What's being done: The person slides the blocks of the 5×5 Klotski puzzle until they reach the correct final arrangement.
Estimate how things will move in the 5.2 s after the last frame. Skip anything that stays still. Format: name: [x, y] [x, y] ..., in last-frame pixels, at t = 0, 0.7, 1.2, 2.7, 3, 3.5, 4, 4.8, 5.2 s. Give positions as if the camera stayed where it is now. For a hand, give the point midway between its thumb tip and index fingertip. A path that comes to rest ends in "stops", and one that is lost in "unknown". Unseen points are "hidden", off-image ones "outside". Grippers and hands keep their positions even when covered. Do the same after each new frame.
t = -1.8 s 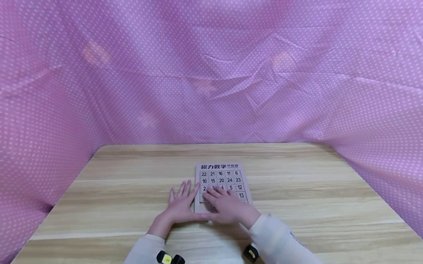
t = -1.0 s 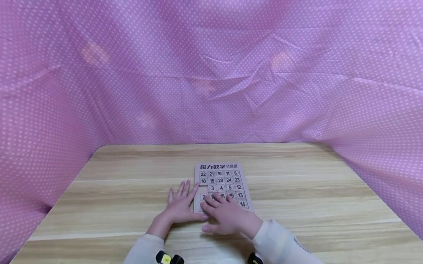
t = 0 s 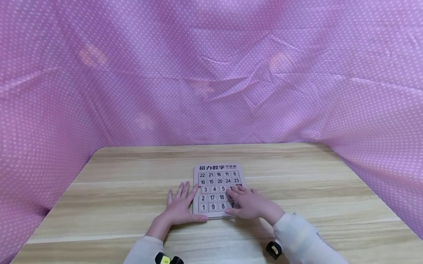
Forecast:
number 1 tile: [204, 208] [204, 208] [204, 208] [209, 207] [213, 207] hidden hidden hidden [214, 207]
number 3 tile: [206, 189] [203, 189] [203, 189] [203, 189] [203, 189] [203, 189] [203, 192] [204, 199] [204, 199]
number 9 tile: [213, 207] [213, 207] [213, 207] [219, 206] hidden hidden hidden hidden [224, 206]
number 13 tile: [240, 196] [240, 196] hidden [238, 188] stops
number 14 tile: hidden [242, 205] hidden [240, 196] stops
right hand: [223, 199] [235, 211] unknown

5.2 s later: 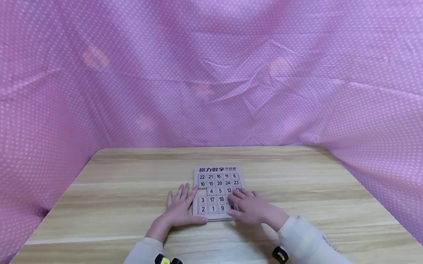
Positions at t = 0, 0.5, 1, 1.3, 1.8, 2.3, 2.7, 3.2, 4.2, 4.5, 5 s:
number 3 tile: [203, 200] [203, 200] [203, 200] [203, 200] [203, 200] [203, 200] [203, 200] [203, 200] [203, 200] [203, 204] [203, 210]
number 4 tile: [211, 191] [209, 192] [203, 192] [203, 192] [203, 192] [203, 192] [203, 192] [203, 192] [203, 192] [203, 193] [203, 200]
number 7 tile: hidden hidden hidden hidden [242, 208] [240, 199] stops
right hand: [225, 203] [226, 200] [220, 203] [223, 206] [235, 220] [231, 211] [211, 217] [200, 223] [202, 211] [197, 207] [198, 216]

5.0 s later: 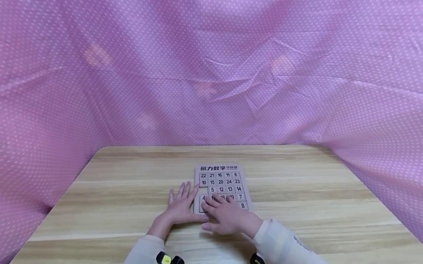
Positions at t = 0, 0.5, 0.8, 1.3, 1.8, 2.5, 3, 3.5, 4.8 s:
number 5 tile: [212, 189] [212, 189] [212, 189] [205, 191] stops
number 8 tile: [243, 205] [243, 205] [243, 205] [243, 205] [243, 205] [241, 200] stops
number 12 tile: [221, 189] [221, 189] [221, 189] [214, 190] stops
number 13 tile: [230, 189] [230, 189] [230, 189] [222, 190] stops
number 14 tile: [239, 188] [239, 188] [240, 190] [232, 190] stops
right hand: [198, 214] [219, 203] [231, 199] [224, 200] [233, 203] unknown

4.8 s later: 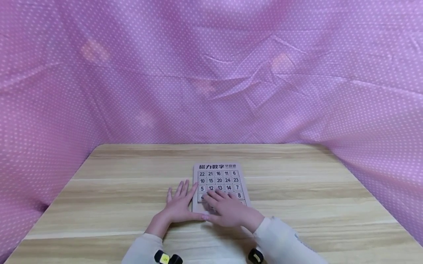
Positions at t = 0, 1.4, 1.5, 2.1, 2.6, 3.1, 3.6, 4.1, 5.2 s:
number 8 tile: [239, 195] [239, 195] [239, 195] [239, 195] [239, 195] [239, 195] [238, 192] [237, 187] [237, 187]
number 9 tile: hidden hidden hidden hidden hidden [241, 204] [239, 201] [239, 195] [238, 195]
number 15 tile: [211, 180] [211, 180] [211, 180] [205, 180] stops
number 20 tile: [219, 180] [219, 180] [219, 180] [213, 180] stops
number 23 tile: [236, 180] [236, 180] [236, 180] [230, 180] [227, 180] stops
number 24 tile: [227, 180] [227, 180] [227, 180] [222, 180] [218, 180] stops
right hand: [200, 205] [200, 194] [207, 188] [219, 186] [222, 192] [234, 212] [232, 213] [230, 209] unknown

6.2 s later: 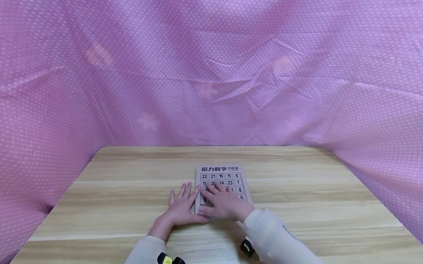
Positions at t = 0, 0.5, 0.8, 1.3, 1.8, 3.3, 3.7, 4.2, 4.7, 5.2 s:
number 5 tile: [205, 199] [205, 205] [205, 208] [204, 207] [204, 207] [204, 207] [204, 207] [204, 207] [204, 207] [209, 207]

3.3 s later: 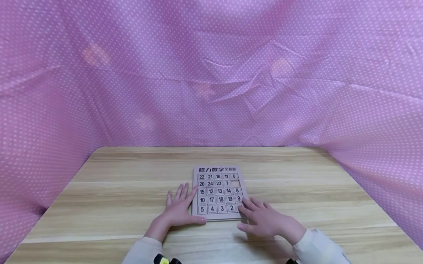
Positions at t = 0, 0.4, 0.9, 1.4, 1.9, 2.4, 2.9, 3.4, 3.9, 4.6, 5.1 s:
number 5 tile: [202, 209] [202, 209] [202, 209] [202, 209] [207, 209] [213, 209] hidden hidden hidden [213, 210] [213, 210]
number 8 tile: [237, 191] [237, 188] [237, 184] [236, 183] [236, 183] [236, 183] [236, 183] [236, 183] [236, 183] [236, 184] [228, 184]
number 10 tile: [202, 200] [202, 200] [202, 200] [202, 200] [202, 200] [202, 200] [202, 200] [205, 208] stops
number 20 tile: [202, 184] [202, 184] [202, 184] [202, 184] [202, 184] [202, 184] [204, 186] [204, 191] stops
right hand: [235, 214] [234, 212] [234, 206] [204, 217] [201, 219] [205, 217] [195, 197] [196, 204] [203, 200] [227, 195] [218, 195]

